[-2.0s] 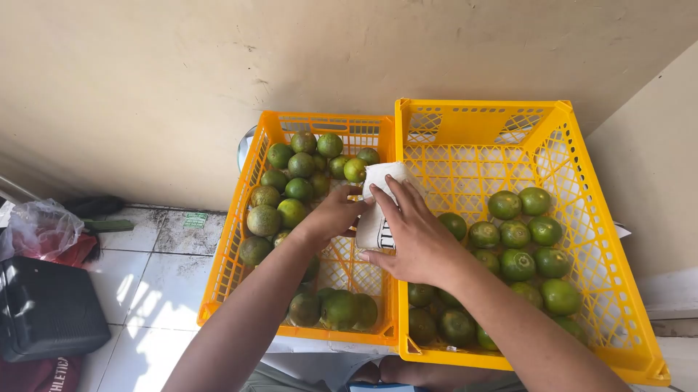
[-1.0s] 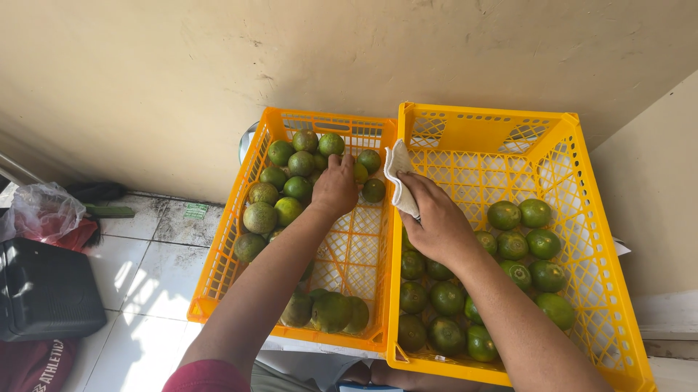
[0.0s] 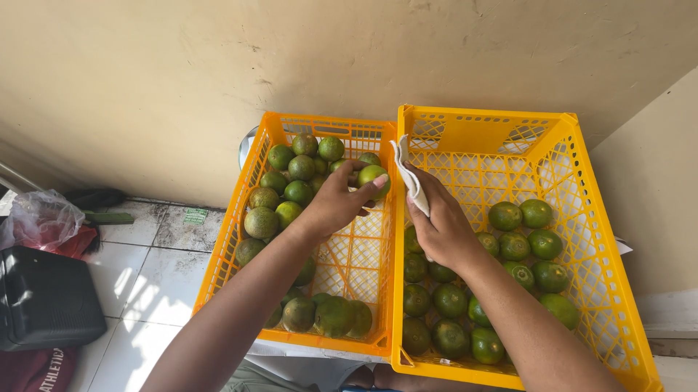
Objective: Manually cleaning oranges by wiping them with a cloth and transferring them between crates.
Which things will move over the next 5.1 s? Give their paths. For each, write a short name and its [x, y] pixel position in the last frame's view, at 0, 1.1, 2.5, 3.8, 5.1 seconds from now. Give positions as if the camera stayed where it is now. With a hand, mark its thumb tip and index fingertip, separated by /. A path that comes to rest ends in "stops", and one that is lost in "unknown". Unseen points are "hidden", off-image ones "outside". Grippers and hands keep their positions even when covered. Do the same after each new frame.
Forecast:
white printed cloth: [410, 177] [412, 199] [409, 215] [413, 219] [413, 225]
yellow-green orange: [374, 181] [395, 184] [393, 190] [401, 190] [400, 190]
left hand: [385, 178]/[370, 169] [405, 206]/[390, 169] [378, 180]/[389, 172] [389, 189]/[397, 175] [381, 190]/[395, 173]
right hand: [411, 188]/[405, 159] [416, 192]/[409, 161] [398, 210]/[410, 176] [399, 210]/[415, 183] [396, 218]/[414, 188]

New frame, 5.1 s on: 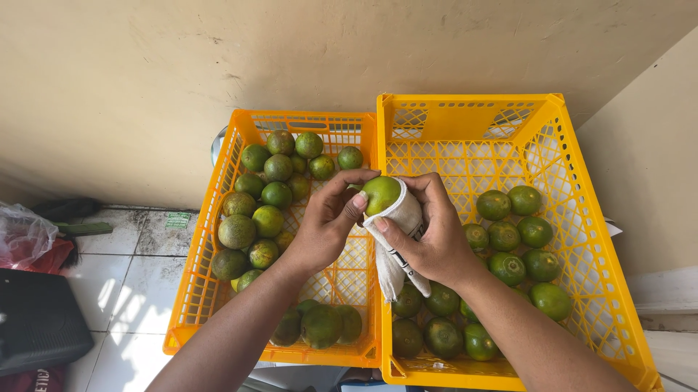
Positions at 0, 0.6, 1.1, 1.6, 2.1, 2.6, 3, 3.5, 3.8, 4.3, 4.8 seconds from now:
yellow-green orange: [382, 196] [382, 203] [376, 206] [390, 188] [373, 210] [381, 201] [385, 193] [379, 205] [381, 203] [386, 196] [380, 201]
left hand: [362, 195]/[377, 175] [365, 190]/[372, 181] [361, 189]/[391, 176] [372, 194]/[379, 166] [360, 189]/[390, 180] [361, 189]/[389, 174] [365, 190]/[370, 178] [358, 189]/[388, 180] [362, 188]/[384, 177] [369, 196]/[379, 179] [362, 188]/[380, 172]
right hand: [380, 225]/[398, 191] [380, 226]/[397, 194] [376, 232]/[396, 198] [391, 212]/[408, 184] [378, 235]/[394, 201] [381, 226]/[399, 193] [386, 216]/[402, 187] [381, 231]/[400, 198] [380, 227]/[399, 195] stops

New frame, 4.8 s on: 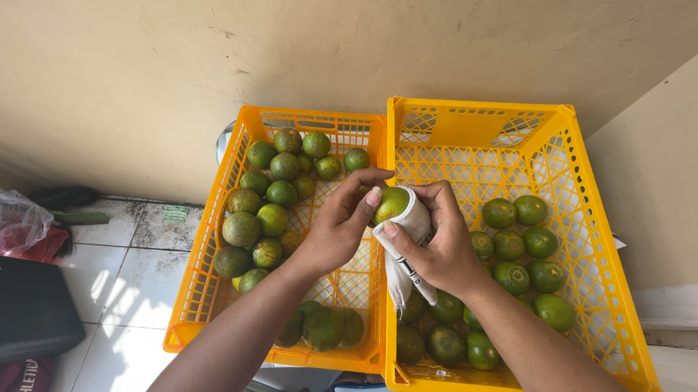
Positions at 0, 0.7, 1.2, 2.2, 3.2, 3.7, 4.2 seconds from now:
left hand: [373, 191]/[392, 176] [379, 194]/[401, 192] [381, 197]/[396, 183] [382, 197]/[403, 191] [386, 205]/[385, 181] [381, 195]/[406, 188] [382, 202]/[393, 184]
right hand: [389, 228]/[409, 197] [390, 239]/[408, 208] [393, 228]/[415, 199] [391, 242]/[412, 207] [404, 220]/[420, 193] [391, 242]/[410, 209] [397, 228]/[417, 199]

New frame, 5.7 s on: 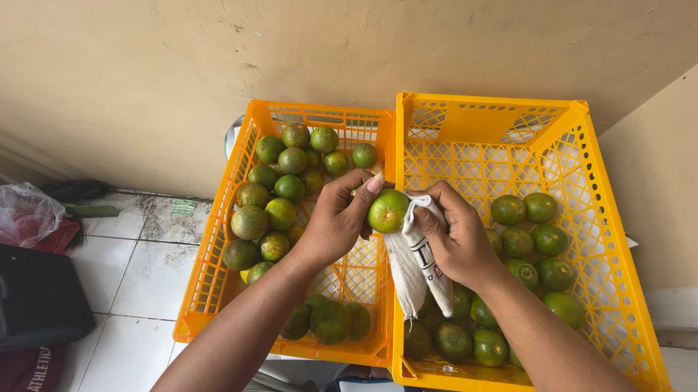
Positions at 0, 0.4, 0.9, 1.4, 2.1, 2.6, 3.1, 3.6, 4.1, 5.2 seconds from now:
white printed cloth: [417, 253] [419, 239] [419, 242] [416, 244] [422, 239] [422, 239] [419, 242] [422, 238] [418, 248] [417, 259]
yellow-green orange: [388, 211] [399, 188] [400, 196] [402, 208] [410, 200] [401, 204] [400, 206] [410, 195] [400, 212] [395, 220]
left hand: [379, 178]/[387, 200] [398, 200]/[393, 175] [389, 197]/[401, 164] [396, 203]/[406, 186] [397, 205]/[402, 178] [401, 202]/[403, 177] [397, 203]/[407, 187] [391, 195]/[392, 176] [396, 199]/[410, 188] [393, 203]/[417, 206]
right hand: [418, 207]/[414, 211] [423, 200]/[421, 193] [404, 223]/[419, 191] [399, 235]/[418, 199] [403, 226]/[428, 191] [396, 235]/[418, 196] [400, 233]/[421, 196] [405, 223]/[425, 189] [398, 239]/[416, 202] [399, 248]/[414, 211]

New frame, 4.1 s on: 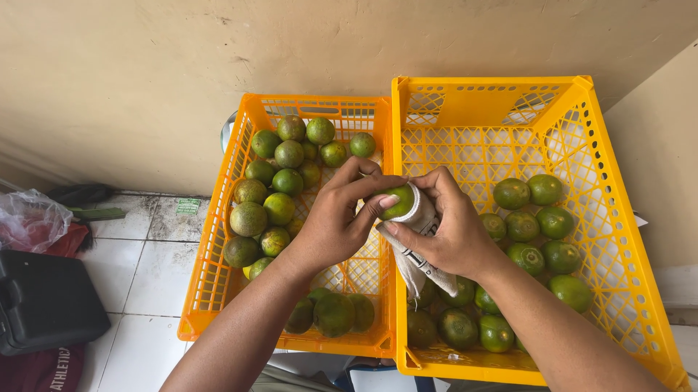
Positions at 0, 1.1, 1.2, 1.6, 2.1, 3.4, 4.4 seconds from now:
yellow-green orange: [396, 201] [391, 211] [392, 206] [404, 186] [393, 202] [403, 189] [397, 197]
left hand: [391, 188]/[405, 177] [387, 193]/[412, 195] [388, 190]/[410, 185] [389, 191]/[397, 169] [392, 186]/[408, 176] [383, 185]/[395, 169] [386, 181]/[403, 169]
right hand: [396, 229]/[413, 190] [397, 239]/[411, 200] [396, 235]/[411, 199] [401, 214]/[421, 181] [397, 230]/[416, 191] [403, 217]/[419, 184] [398, 225]/[412, 190]

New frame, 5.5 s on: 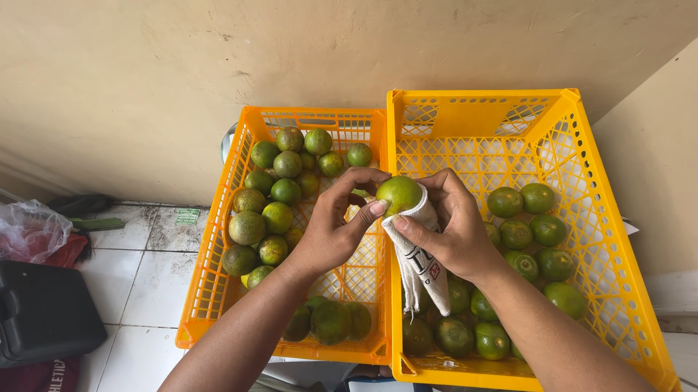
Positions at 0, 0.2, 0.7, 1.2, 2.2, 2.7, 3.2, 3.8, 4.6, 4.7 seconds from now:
white printed cloth: [418, 246] [413, 255] [406, 260] [418, 243] [412, 253] [417, 245] [405, 262] [399, 248] [413, 231] [410, 220]
yellow-green orange: [399, 196] [390, 206] [380, 222] [398, 197] [390, 211] [400, 194] [387, 209] [377, 215] [390, 193] [386, 201]
left hand: [384, 201]/[388, 176] [375, 190]/[393, 179] [380, 197]/[395, 213] [386, 204]/[385, 185] [373, 193]/[398, 184] [380, 197]/[381, 178] [373, 190]/[397, 185] [368, 183]/[384, 196] [383, 197]/[384, 173] [385, 199]/[392, 175]
right hand: [398, 225]/[412, 193] [390, 237]/[402, 204] [385, 248]/[397, 216] [397, 223]/[414, 191] [392, 240]/[402, 205] [403, 219]/[416, 193] [388, 236]/[402, 209] [376, 245]/[397, 205] [393, 220]/[413, 184] [385, 221]/[398, 182]

